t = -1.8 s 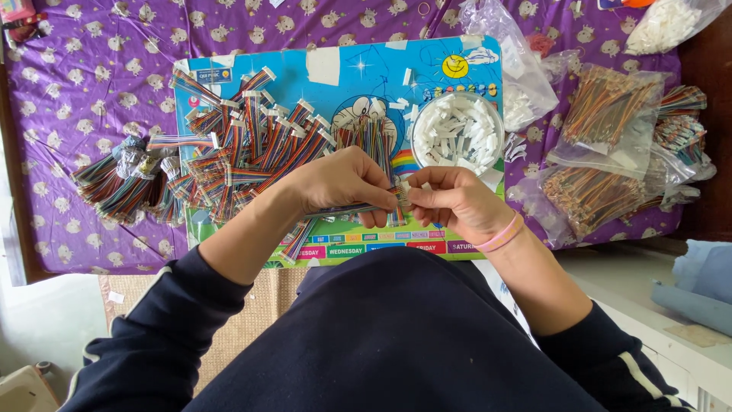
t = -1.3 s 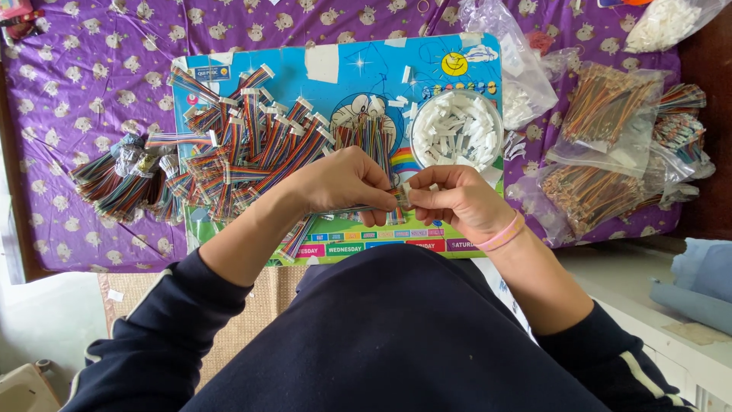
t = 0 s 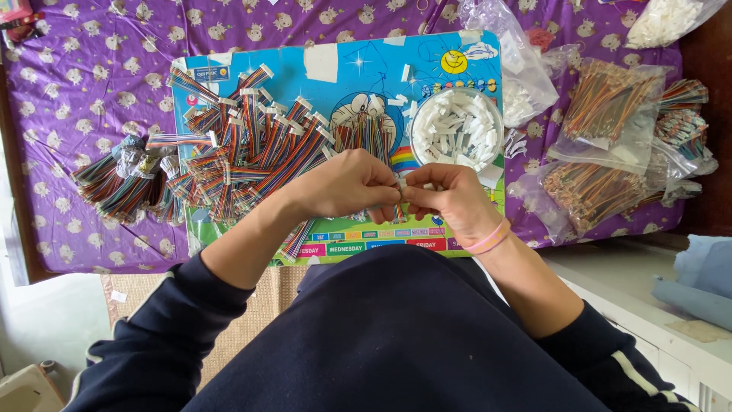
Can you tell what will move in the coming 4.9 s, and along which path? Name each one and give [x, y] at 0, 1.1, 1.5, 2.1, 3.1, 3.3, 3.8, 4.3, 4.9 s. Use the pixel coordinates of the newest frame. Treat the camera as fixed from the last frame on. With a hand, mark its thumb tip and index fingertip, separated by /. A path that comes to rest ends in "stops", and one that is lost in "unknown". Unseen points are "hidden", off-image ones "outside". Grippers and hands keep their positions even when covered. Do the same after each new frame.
rainbow ribbon cable: [337, 200] [336, 174] [334, 185] [330, 189] [274, 155] stops
rainbow ribbon cable: hidden hidden hidden hidden [408, 142] [397, 108] [353, 107] [352, 121] [367, 205]
small white connector housing: [403, 183] [403, 169] [400, 175] [393, 175] [304, 115] stops
left hand: [402, 195]/[400, 214] [395, 174]/[385, 195] [392, 181]/[379, 196] [390, 183]/[377, 193] [402, 161]/[406, 169] [410, 154]/[405, 161] [366, 99]/[378, 104] [337, 68]/[350, 69] [405, 179]/[404, 185]
right hand: [405, 192]/[405, 186] [405, 178]/[406, 171] [400, 181]/[400, 175] [396, 180]/[397, 176] [401, 175]/[409, 190] [404, 181]/[399, 189] [393, 164]/[390, 181] [385, 182]/[396, 208] [388, 134]/[375, 142]

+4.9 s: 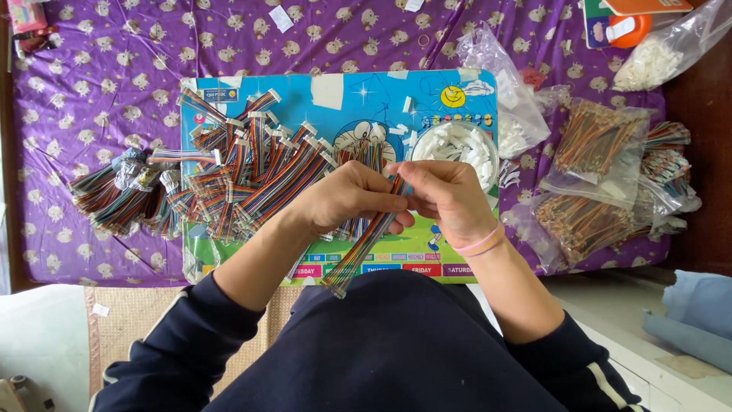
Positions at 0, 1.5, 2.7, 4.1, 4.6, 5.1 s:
rainbow ribbon cable: [371, 232] [356, 223] [340, 223] stops
small white connector housing: hidden [413, 184] [405, 211] [407, 213] [405, 207] [403, 209]
left hand: [408, 208]/[406, 214] [399, 195]/[404, 196] [390, 224]/[396, 222] [393, 222]/[398, 225] [396, 218]/[399, 229] [393, 216]/[397, 230]
right hand: [395, 166]/[381, 172] [414, 194]/[408, 169] [413, 214]/[403, 203] [411, 217]/[406, 211] [406, 213]/[404, 207] [402, 216]/[401, 212]

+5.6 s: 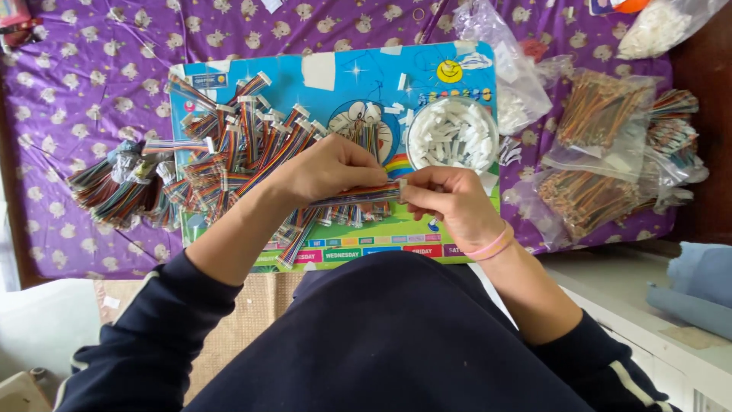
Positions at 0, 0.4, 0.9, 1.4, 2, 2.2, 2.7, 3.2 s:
rainbow ribbon cable: [343, 196] [340, 193] [341, 191] [338, 188] [341, 164] [342, 169] [281, 168] [280, 175]
small white connector housing: [403, 187] [409, 181] [410, 184] [406, 173] [413, 166] [411, 168] [357, 149] [308, 132]
left hand: [383, 174]/[383, 189] [393, 185]/[395, 197] [404, 184]/[398, 205] [396, 178]/[382, 193] [393, 178]/[385, 179] [394, 181]/[386, 183] [307, 157]/[300, 152] [366, 215]/[363, 198]
right hand: [402, 192]/[401, 188] [410, 186]/[407, 181] [409, 191]/[407, 188] [408, 179]/[408, 174] [415, 175]/[411, 170] [412, 175]/[409, 171] [419, 170]/[417, 170] [445, 135]/[453, 126]

